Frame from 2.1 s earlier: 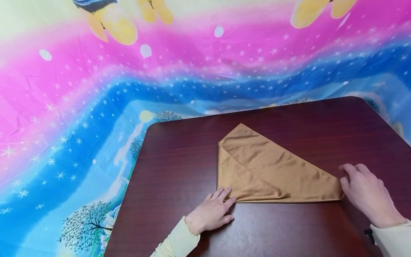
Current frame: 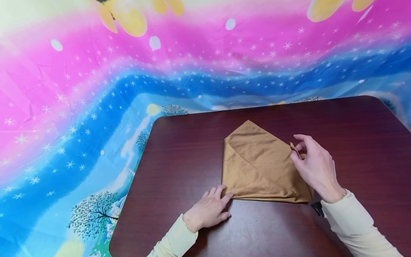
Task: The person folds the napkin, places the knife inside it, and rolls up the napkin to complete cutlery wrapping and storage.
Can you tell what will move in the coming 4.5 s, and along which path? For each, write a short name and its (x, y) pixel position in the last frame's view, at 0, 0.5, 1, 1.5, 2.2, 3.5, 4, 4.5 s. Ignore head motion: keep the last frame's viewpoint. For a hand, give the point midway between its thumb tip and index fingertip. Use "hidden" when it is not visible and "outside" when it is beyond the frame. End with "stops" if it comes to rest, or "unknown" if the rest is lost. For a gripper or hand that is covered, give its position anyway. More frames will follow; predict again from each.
left hand: (234, 205) (235, 205) (235, 205) (234, 204) (230, 202) (220, 198) (219, 198) (218, 194)
right hand: (298, 143) (293, 139) (288, 138) (276, 144) (252, 160) (233, 187) (230, 195) (233, 205)

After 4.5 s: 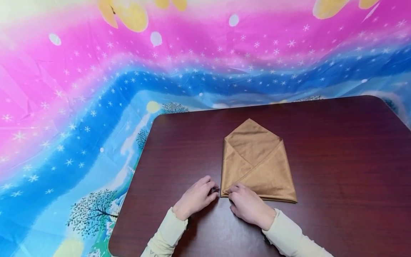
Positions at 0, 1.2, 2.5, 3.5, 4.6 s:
golden-brown cloth napkin: (256, 163) (255, 164) (255, 162) (254, 168) (252, 171)
left hand: (219, 193) (238, 197) (231, 194) (224, 192) (225, 192)
right hand: (234, 204) (280, 197) (288, 198) (289, 196) (286, 193)

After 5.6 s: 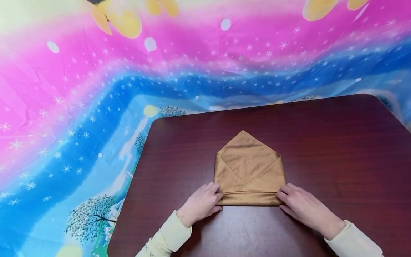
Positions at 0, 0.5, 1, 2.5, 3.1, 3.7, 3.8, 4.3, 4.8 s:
left hand: (222, 204) (218, 200) (218, 191) (219, 195) (217, 194) (216, 187) (216, 187) (217, 189) (217, 190)
right hand: (283, 204) (284, 199) (283, 195) (280, 196) (282, 194) (283, 189) stops

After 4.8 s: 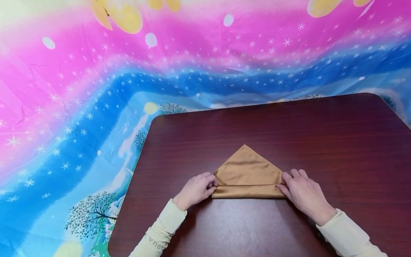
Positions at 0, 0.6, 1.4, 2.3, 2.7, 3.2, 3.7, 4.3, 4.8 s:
right hand: (285, 186) (282, 195) (288, 192) (285, 186) (284, 184) (284, 181) (284, 182) (281, 190) (283, 191)

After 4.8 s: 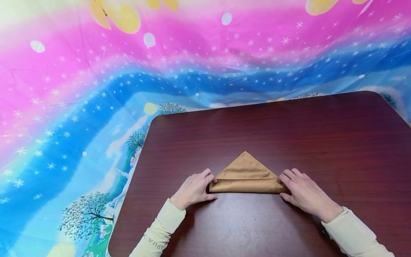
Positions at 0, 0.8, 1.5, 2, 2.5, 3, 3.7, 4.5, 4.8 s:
left hand: (218, 191) (215, 184) (213, 177) (213, 175) (214, 178) (214, 178) (214, 177) (216, 186) (216, 183)
right hand: (283, 190) (283, 186) (282, 180) (282, 179) (281, 175) (281, 174) (282, 175) (282, 184) (282, 182)

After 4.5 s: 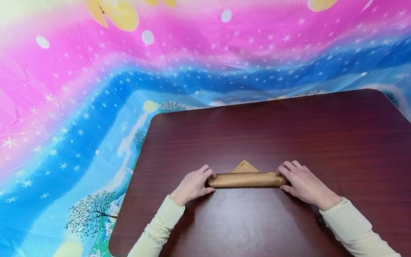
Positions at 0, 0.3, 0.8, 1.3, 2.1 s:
left hand: (216, 185) (216, 182) (215, 175) (214, 170) (216, 174)
right hand: (282, 183) (282, 181) (281, 176) stops

